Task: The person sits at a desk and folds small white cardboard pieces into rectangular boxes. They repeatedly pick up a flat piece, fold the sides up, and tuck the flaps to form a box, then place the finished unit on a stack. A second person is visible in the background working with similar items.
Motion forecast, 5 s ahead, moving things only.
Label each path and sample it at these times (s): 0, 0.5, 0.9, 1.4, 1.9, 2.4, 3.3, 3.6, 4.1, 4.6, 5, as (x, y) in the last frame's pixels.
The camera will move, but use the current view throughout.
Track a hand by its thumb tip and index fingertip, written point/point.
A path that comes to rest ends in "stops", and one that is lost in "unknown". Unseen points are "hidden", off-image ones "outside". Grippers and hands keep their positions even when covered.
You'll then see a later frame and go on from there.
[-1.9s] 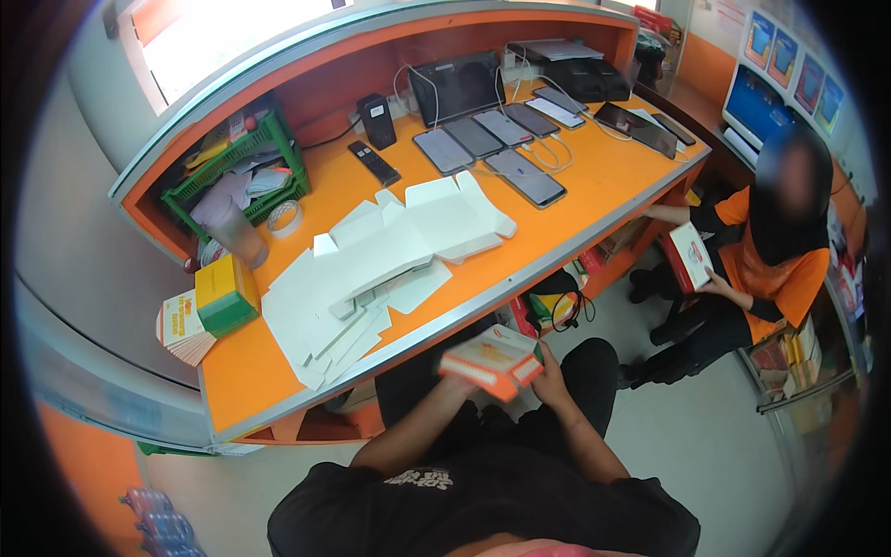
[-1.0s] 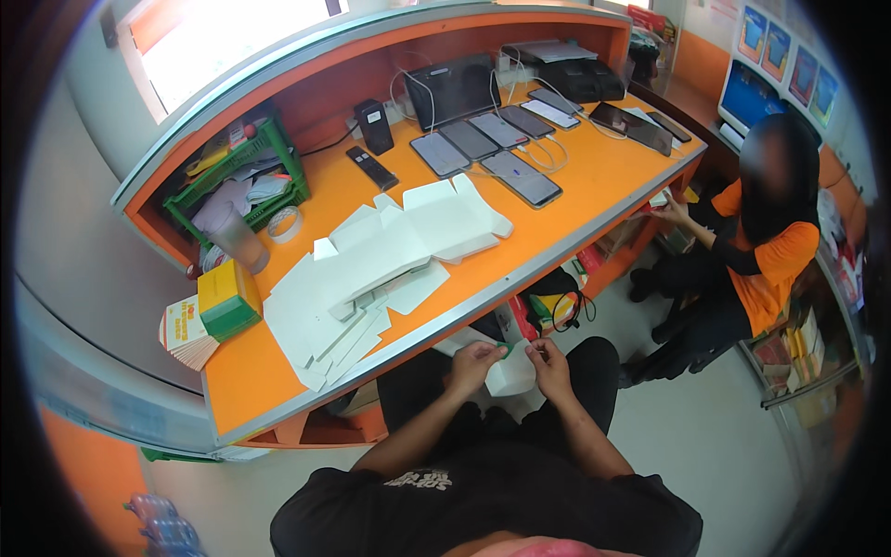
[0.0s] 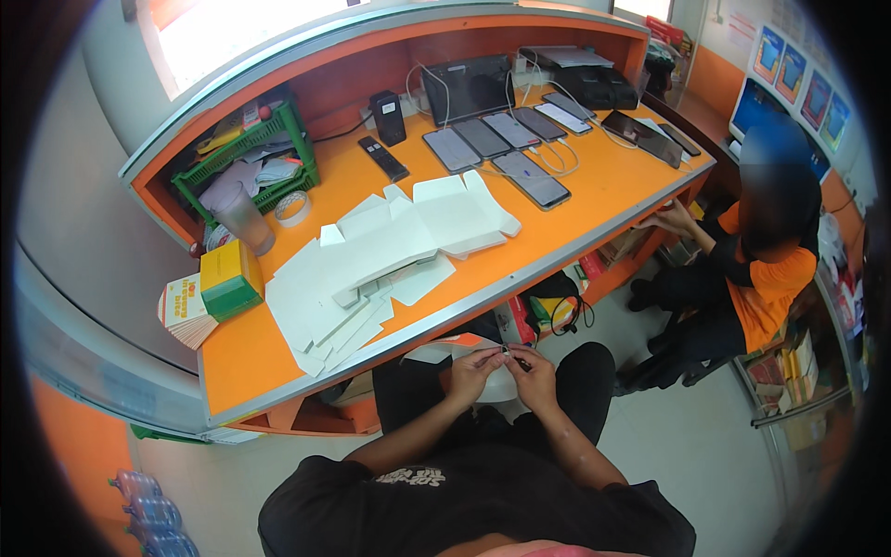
printed cardboard food box: (480, 362) (483, 356) (480, 360) (483, 355) (504, 367) (498, 367) (498, 371) (493, 365) (484, 375) (517, 364) (505, 369)
left hand: (501, 357)/(502, 351) (504, 352)/(506, 346) (504, 365)/(500, 354) (505, 355)/(506, 347) (516, 404)/(516, 394) (497, 339)/(501, 338) (517, 349)/(516, 336) (508, 346)/(510, 329) (504, 344)/(511, 332) (516, 425)/(533, 406) (502, 374)/(497, 363)
right hand: (510, 358)/(510, 352) (515, 361)/(516, 358) (515, 364)/(515, 358) (520, 359)/(513, 357) (511, 358)/(524, 350) (519, 352)/(525, 346) (522, 342)/(523, 337) (515, 349)/(513, 336) (513, 349)/(510, 339) (529, 320)/(530, 316) (506, 348)/(503, 339)

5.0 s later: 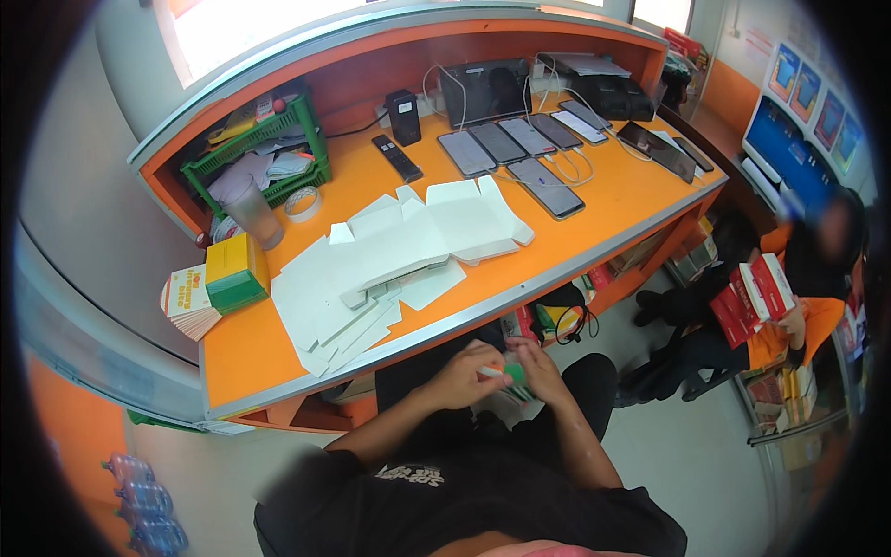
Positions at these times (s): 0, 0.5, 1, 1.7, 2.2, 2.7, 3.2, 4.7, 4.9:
printed cardboard food box: (510, 376) (490, 371) (507, 359) (507, 363) (511, 401) (519, 404) (416, 369) (170, 285) (178, 288)
left hand: (506, 381)/(503, 370) (489, 357)/(485, 358) (488, 362)/(492, 362) (506, 361)/(493, 344) (511, 354)/(509, 349) (525, 350)/(517, 363) (322, 344)/(344, 335) (148, 221)/(126, 228) (159, 224)/(136, 206)
right hand: (511, 355)/(509, 346) (502, 372)/(507, 365) (503, 367)/(505, 362) (514, 360)/(520, 350) (551, 343)/(537, 351) (560, 335)/(551, 347) (526, 332)/(473, 340) (223, 263)/(171, 216) (207, 266)/(186, 212)

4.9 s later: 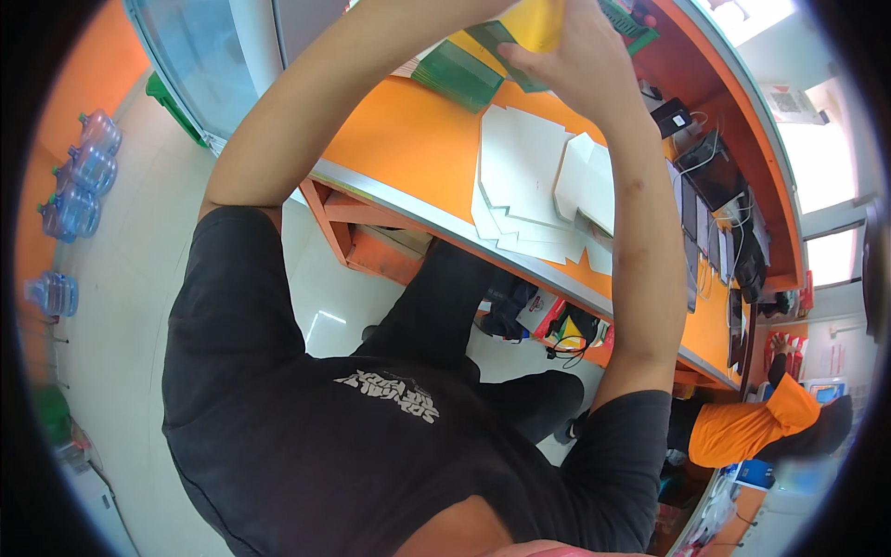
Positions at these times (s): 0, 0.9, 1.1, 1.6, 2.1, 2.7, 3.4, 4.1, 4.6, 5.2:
printed cardboard food box: (518, 31) (433, 41) (426, 48) (427, 48) (438, 53) (444, 39) stops
printed cardboard food box: (588, 188) (588, 188) (588, 188) (588, 188) (588, 188) (595, 201) (579, 167) (602, 158) (618, 188) (571, 383)
left hand: outside (384, 4)/outside (368, 20)/(350, 8) (420, 50)/(430, 32) (425, 51)/(435, 36) (407, 25)/(416, 7) (620, 194)/(610, 137) (625, 197)/(614, 117) (660, 209)/(678, 155) (626, 390)/(625, 381)
right hand: (515, 42)/outside (442, 60)/(447, 16) (428, 68)/(443, 25) (434, 58)/(454, 20) (455, 26)/(485, 11) (609, 229)/(605, 216) (641, 183)/(637, 179) (672, 181)/(670, 173) (725, 252)/(733, 239) (636, 427)/(641, 425)

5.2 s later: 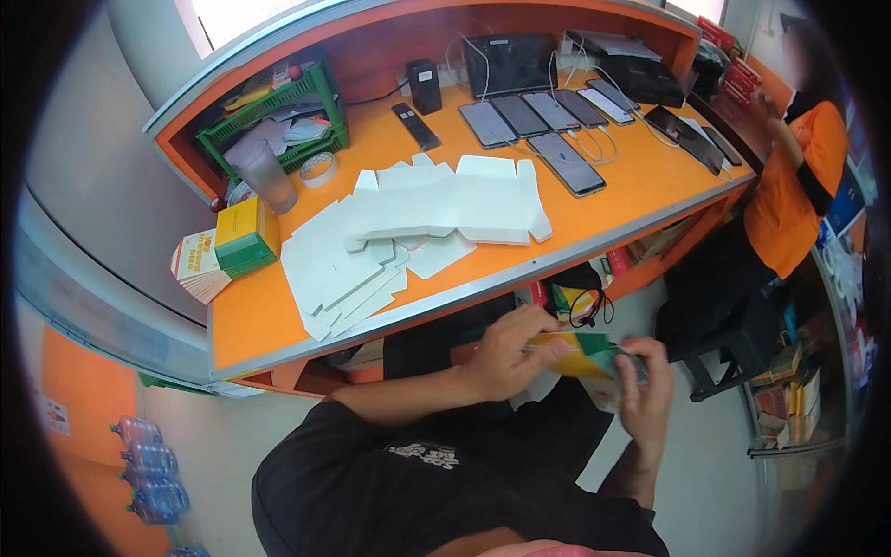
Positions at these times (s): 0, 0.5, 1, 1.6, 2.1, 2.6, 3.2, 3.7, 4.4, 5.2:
printed cardboard food box: (568, 354) (481, 358) (493, 364) (488, 375) (488, 330) (492, 349) (491, 352) (487, 351) (492, 342) (501, 331)
left hand: (556, 341)/(551, 333) (465, 325)/(467, 333) (485, 342)/(484, 342) (492, 367)/(490, 362) (492, 328)/(496, 325) (507, 340)/(506, 329) (509, 342)/(512, 330) (507, 342)/(510, 330) (508, 335)/(511, 320) (522, 352)/(521, 336)
right hand: (618, 358)/(623, 351) (501, 337)/(504, 331) (503, 353)/(507, 348) (495, 366)/(505, 358) (494, 357)/(505, 346) (520, 338)/(519, 333) (519, 338)/(517, 327) (512, 335)/(512, 325) (515, 337)/(515, 324) (536, 330)/(535, 332)

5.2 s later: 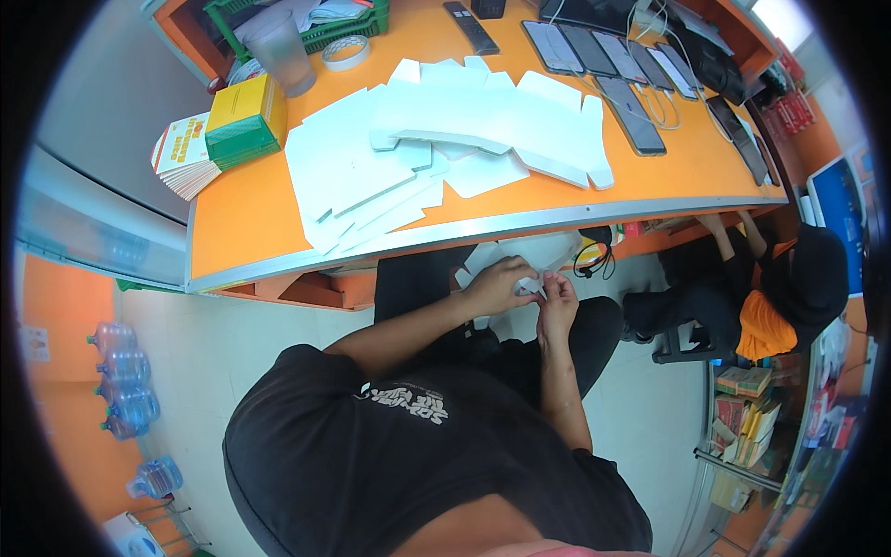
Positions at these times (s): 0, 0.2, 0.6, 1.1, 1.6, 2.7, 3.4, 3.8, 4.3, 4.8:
printed cardboard food box: (518, 267) (527, 269) (518, 280) (513, 252) (509, 265) (511, 276) (514, 276) (501, 281) (506, 274) (509, 285)
left hand: (533, 294)/(535, 276) (530, 284)/(534, 273) (530, 283)/(532, 276) (516, 263)/(519, 263) (498, 249)/(513, 251) (516, 262)/(512, 257) (517, 271)/(522, 271) (518, 282)/(521, 277) (521, 284)/(518, 273) (512, 315)/(513, 308)
right hand: (551, 273)/(550, 275) (557, 275)/(552, 276) (539, 279)/(540, 275) (529, 294)/(533, 264) (533, 288)/(543, 266) (535, 282)/(540, 279) (535, 281)/(540, 277) (532, 289)/(534, 285) (530, 291)/(529, 285) (531, 278)/(539, 276)

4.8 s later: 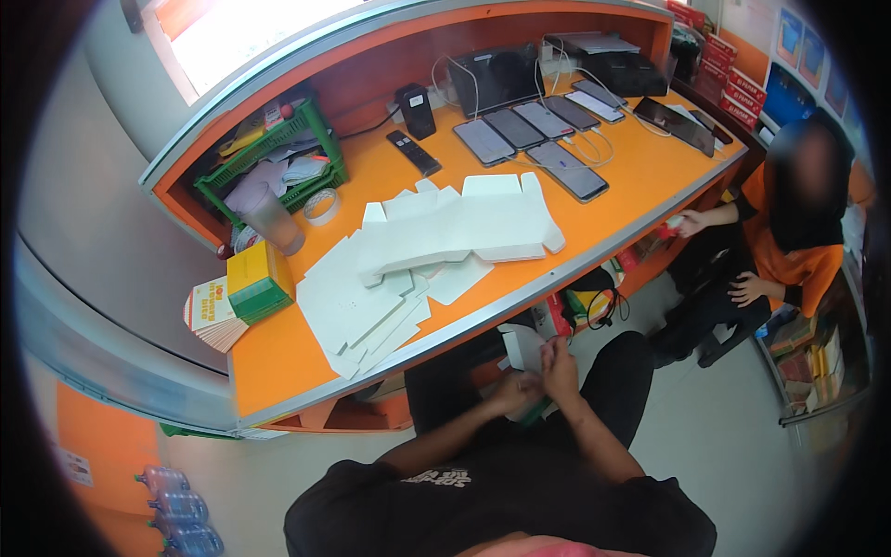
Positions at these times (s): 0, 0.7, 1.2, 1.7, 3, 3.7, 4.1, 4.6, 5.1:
printed cardboard food box: (525, 365) (518, 363) (514, 382) (521, 377) (512, 359) (517, 373) (532, 353) (523, 366) (515, 379)
left hand: (537, 390)/(537, 383) (519, 348)/(519, 345) (533, 355)/(534, 344) (535, 349)/(536, 336) (516, 350)/(508, 352) (513, 346)/(510, 348) (519, 357)/(522, 356) (514, 362)/(517, 361) (513, 366)/(515, 366)
right hand: (541, 351)/(548, 346) (535, 353)/(535, 349) (543, 350)/(539, 347) (542, 346)/(540, 341) (531, 355)/(530, 347) (529, 362)/(534, 358) (531, 363)/(535, 359) (525, 367)/(529, 364) (524, 371)/(529, 367)

